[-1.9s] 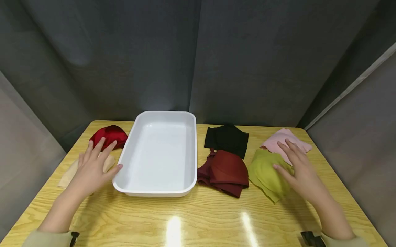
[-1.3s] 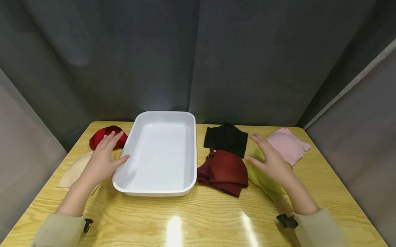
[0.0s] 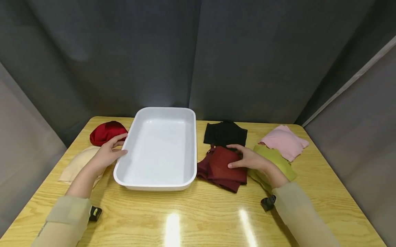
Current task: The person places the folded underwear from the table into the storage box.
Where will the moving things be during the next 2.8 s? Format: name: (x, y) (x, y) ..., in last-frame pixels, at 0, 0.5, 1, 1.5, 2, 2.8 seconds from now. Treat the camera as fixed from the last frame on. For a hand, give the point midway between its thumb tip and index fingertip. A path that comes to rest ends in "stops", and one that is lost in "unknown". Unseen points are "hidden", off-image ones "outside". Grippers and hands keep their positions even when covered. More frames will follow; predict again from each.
folded maroon bra: (224, 167) (224, 169) (222, 166) (223, 166) (228, 163) (228, 147)
right hand: (233, 154) (232, 155) (232, 153) (232, 152) (237, 148) (239, 130)

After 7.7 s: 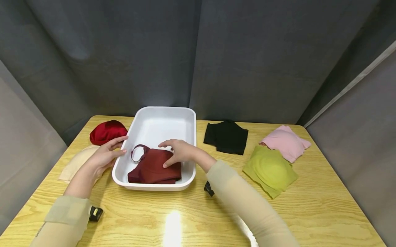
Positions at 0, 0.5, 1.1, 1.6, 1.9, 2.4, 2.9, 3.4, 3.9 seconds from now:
right hand: (168, 155) (168, 151) (177, 145) (194, 142) (205, 141) (228, 137) (248, 138) (261, 143) (274, 145)

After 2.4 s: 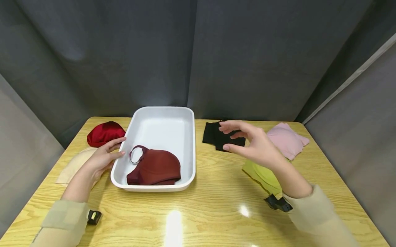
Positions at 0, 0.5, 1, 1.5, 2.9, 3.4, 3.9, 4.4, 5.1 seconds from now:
right hand: (227, 137) (247, 137) (261, 141) (273, 143) (279, 155) (276, 156) (275, 155) (273, 157) (271, 159)

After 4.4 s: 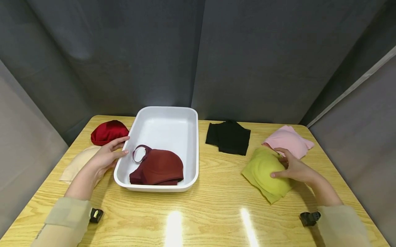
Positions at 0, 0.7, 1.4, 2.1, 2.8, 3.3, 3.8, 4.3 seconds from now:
folded yellow-green bra: (268, 174) (267, 174) (270, 170) (270, 165) (272, 162) (269, 159) (265, 153) (258, 144)
right hand: (277, 160) (274, 162) (277, 159) (278, 153) (281, 148) (279, 145) (274, 138) (269, 129)

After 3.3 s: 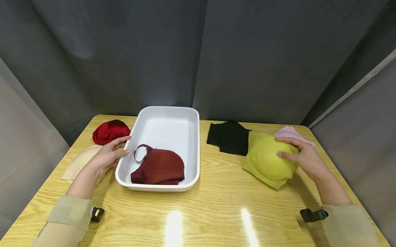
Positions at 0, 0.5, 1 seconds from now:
folded yellow-green bra: (270, 159) (266, 153) (259, 145)
right hand: (280, 145) (276, 138) (270, 130)

